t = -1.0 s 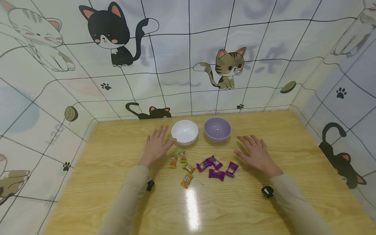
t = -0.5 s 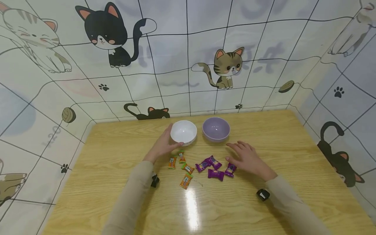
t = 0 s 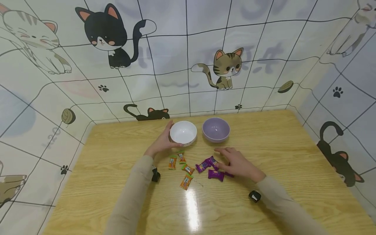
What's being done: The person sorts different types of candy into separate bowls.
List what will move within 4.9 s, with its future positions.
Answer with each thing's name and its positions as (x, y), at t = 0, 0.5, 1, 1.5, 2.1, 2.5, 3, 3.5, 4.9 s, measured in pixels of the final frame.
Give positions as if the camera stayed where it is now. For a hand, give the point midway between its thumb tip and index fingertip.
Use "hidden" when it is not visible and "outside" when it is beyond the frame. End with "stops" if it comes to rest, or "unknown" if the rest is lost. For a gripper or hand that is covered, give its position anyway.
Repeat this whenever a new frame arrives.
purple wrapped candy: (214, 163) (214, 163) (214, 160) (214, 159) (215, 157) (214, 154) (204, 147) (192, 137) (181, 138)
right hand: (218, 158) (216, 161) (218, 161) (220, 160) (220, 156) (219, 154) (209, 147) (197, 136) (201, 147)

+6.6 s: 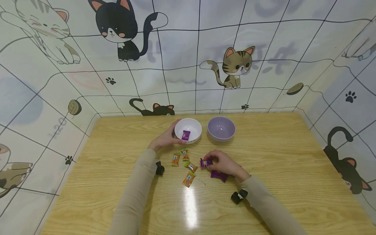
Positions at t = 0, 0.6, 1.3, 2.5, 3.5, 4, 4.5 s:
purple wrapped candy: (207, 163) (206, 155) (194, 133) (188, 130) stops
purple wrapped candy: (219, 175) (219, 175) (219, 175) (219, 175) (218, 174) (218, 172) (213, 168)
right hand: (208, 165) (207, 157) (194, 134) (207, 143) (220, 171) (219, 173) (214, 169)

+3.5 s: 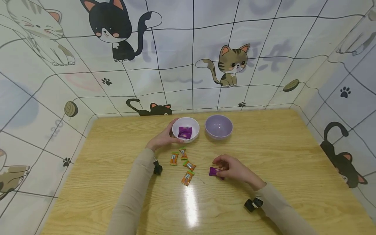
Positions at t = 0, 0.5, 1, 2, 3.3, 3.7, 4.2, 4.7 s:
purple wrapped candy: (216, 172) (216, 171) (211, 166) (196, 144) (189, 132) stops
right hand: (217, 169) (217, 171) (212, 168) (198, 144) (197, 137) (205, 148) (221, 159) (230, 166)

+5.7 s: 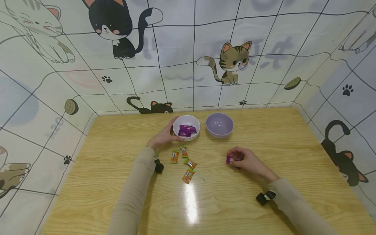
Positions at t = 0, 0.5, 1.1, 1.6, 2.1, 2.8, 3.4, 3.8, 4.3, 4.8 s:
purple wrapped candy: (231, 159) (221, 154) (203, 142) (186, 134) stops
left hand: (183, 128) (183, 128) (183, 127) (183, 127) (183, 127) (174, 135) (177, 151) (179, 153) (179, 155) (179, 156)
right hand: (231, 159) (221, 152) (201, 138) (189, 124) (205, 126) (226, 122) (227, 122) (225, 122) (225, 124) (226, 125)

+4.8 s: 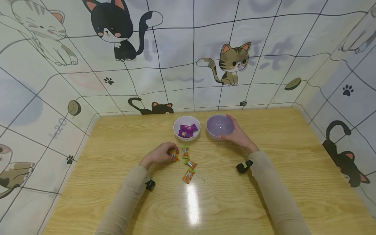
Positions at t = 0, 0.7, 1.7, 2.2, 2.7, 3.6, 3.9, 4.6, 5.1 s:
orange and green wrapped candy: (175, 155) (175, 153) (193, 143) (207, 133) (220, 133) stops
left hand: (179, 156) (179, 155) (197, 144) (209, 132) (214, 125) (195, 139) (188, 145) (187, 148) (186, 152)

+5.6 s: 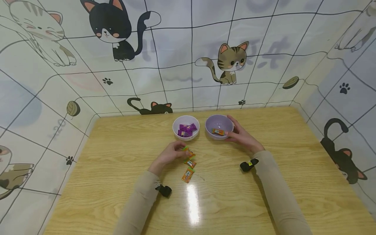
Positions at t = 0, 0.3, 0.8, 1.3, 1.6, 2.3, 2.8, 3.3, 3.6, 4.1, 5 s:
orange and green wrapped candy: (189, 152) (200, 148) (212, 129) (217, 129) (217, 129) (217, 129) (217, 129) (217, 129) (217, 129) (217, 129) hidden
orange and green wrapped candy: (190, 164) (190, 164) (190, 164) (190, 164) (190, 164) (190, 164) (190, 164) (189, 162) (186, 157) (202, 144) (216, 128)
left hand: (191, 151) (201, 146) (214, 127) (212, 126) (207, 132) (195, 151) (190, 160) (189, 163) (188, 158) (202, 144) (209, 133)

